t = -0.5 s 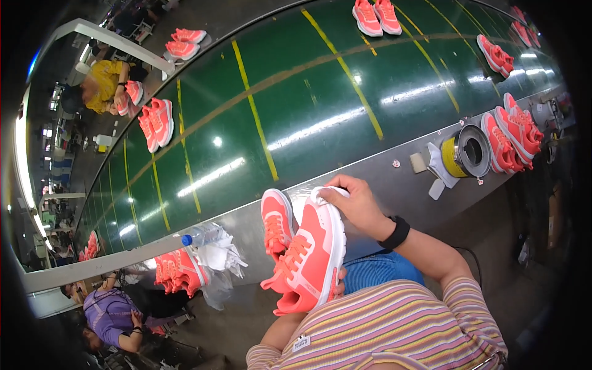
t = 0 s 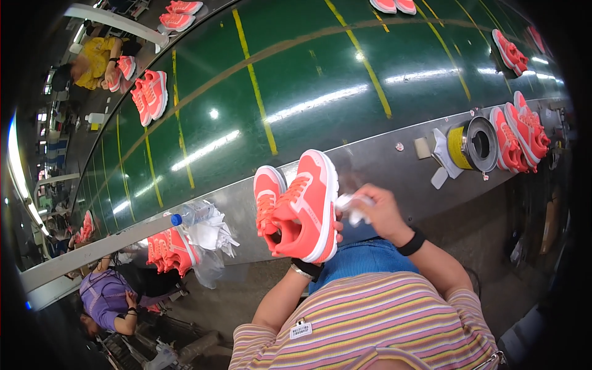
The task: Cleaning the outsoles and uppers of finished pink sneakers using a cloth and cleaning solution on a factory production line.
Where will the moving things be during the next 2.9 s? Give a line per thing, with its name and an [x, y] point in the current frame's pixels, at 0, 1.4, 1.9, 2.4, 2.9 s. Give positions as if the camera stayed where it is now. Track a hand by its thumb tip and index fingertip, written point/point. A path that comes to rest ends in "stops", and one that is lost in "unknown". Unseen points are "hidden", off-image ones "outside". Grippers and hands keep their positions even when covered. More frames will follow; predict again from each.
pink sneaker with white sole: [305, 208] [317, 191] [354, 176] [353, 173] [357, 176]
small white cleaning cloth: [352, 206] [382, 163] [376, 182] [376, 177] [374, 167]
left hand: [293, 214]/[328, 203] [325, 218]/[353, 185] [359, 184]/[356, 157] [352, 187]/[354, 163] [354, 189]/[358, 164]
right hand: [354, 201]/[354, 200] [382, 165]/[382, 155] [380, 177]/[382, 169] [374, 163]/[371, 158] [374, 164]/[369, 159]

